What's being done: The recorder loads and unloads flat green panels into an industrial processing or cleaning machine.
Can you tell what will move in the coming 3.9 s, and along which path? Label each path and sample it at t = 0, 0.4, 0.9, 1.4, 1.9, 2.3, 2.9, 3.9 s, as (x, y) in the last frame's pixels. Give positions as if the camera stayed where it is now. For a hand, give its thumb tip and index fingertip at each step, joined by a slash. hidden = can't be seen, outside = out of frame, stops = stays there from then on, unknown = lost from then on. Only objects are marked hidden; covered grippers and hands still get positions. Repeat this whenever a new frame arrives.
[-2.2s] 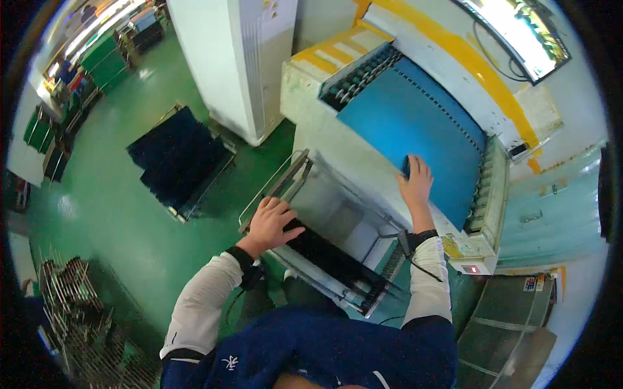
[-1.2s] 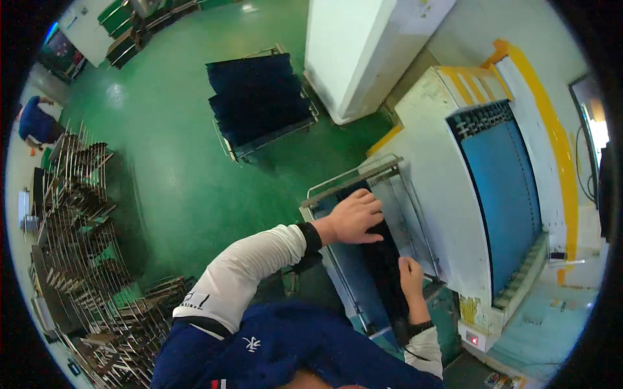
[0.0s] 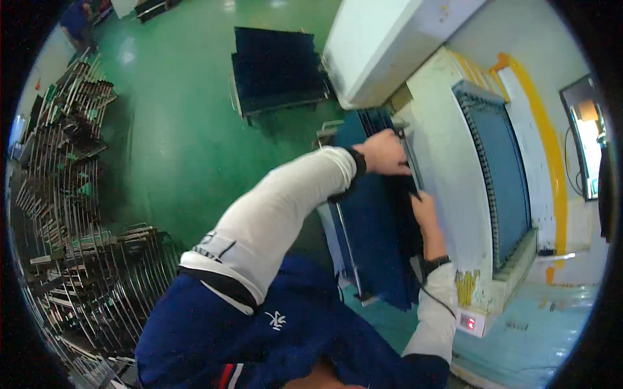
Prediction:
left hand: (407, 175)/(391, 162) (411, 182)/(399, 168) (411, 181)/(400, 167) (407, 182)/(400, 169) (412, 180)/(405, 167) (413, 178)/(404, 166) (415, 179)/(409, 168) (422, 192)/(420, 187)
right hand: (409, 194)/(412, 196) (413, 204)/(413, 203) (412, 204)/(411, 204) (411, 203)/(411, 202) (420, 203)/(420, 201) (419, 202)/(416, 198) (424, 202)/(421, 201) (427, 218)/(425, 221)

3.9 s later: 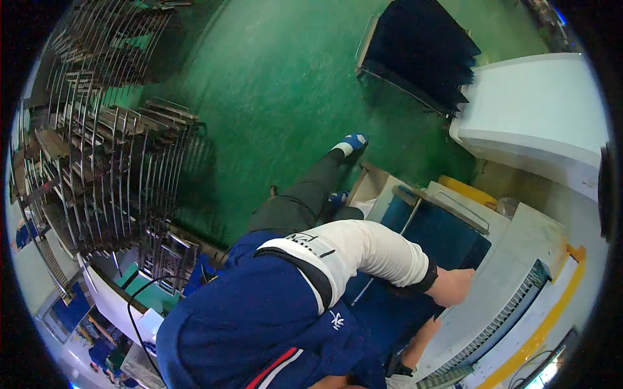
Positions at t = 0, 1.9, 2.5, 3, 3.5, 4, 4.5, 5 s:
blue flat panel: hidden hidden (476, 332) (525, 374) (493, 343) stops
stack of dark blue panels: (409, 282) (411, 286) (407, 298) (409, 299) (416, 298) (417, 301) stops
left hand: (448, 301)/(449, 295) (441, 301)/(454, 278) (439, 301)/(449, 275) (435, 297)/(444, 271) (439, 296)/(446, 271) stops
right hand: (431, 310)/(428, 307) (442, 297)/(445, 296) (478, 371)/(484, 368) outside (469, 326)/(479, 328) (471, 323)/(482, 324) (474, 319)/(486, 321) (475, 317)/(486, 321)

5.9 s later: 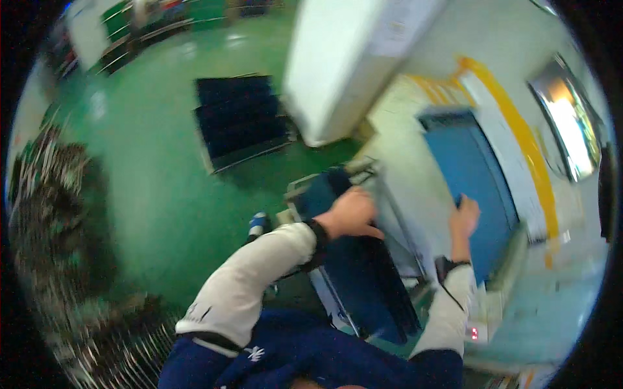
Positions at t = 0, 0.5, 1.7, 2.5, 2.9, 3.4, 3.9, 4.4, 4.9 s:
blue flat panel: (469, 190) (468, 195) (449, 216) stops
stack of dark blue panels: (362, 258) (356, 255) (374, 252) (375, 250) (374, 250) (373, 257) (363, 256) (363, 258) (369, 260)
left hand: (379, 238)/(365, 218) (383, 237)/(377, 215) (387, 232)/(383, 208) (387, 230)/(380, 204) (394, 225)/(383, 207) (390, 229)/(377, 213) (383, 227)/(370, 210) (382, 228)/(370, 211) (387, 227)/(376, 213)
right hand: (455, 204)/(463, 195) (449, 209)/(458, 193) (408, 233)/(411, 243) (406, 236)/(408, 237) (409, 236)/(411, 236) (410, 244)/(411, 244) (401, 242)/(401, 244) (403, 241)/(404, 241) (409, 246)/(408, 242)

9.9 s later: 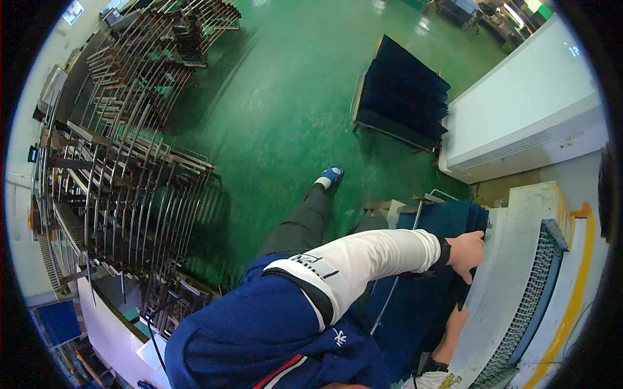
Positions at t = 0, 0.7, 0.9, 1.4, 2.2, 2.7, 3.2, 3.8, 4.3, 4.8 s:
blue flat panel: hidden hidden hidden hidden (480, 295) (562, 330) (542, 322) (538, 323) (538, 324) (548, 324)
right hand: (454, 302)/(454, 300) (448, 304)/(450, 302) (445, 302)/(448, 301) (497, 304)/(492, 305) (455, 296)/(458, 296) unknown

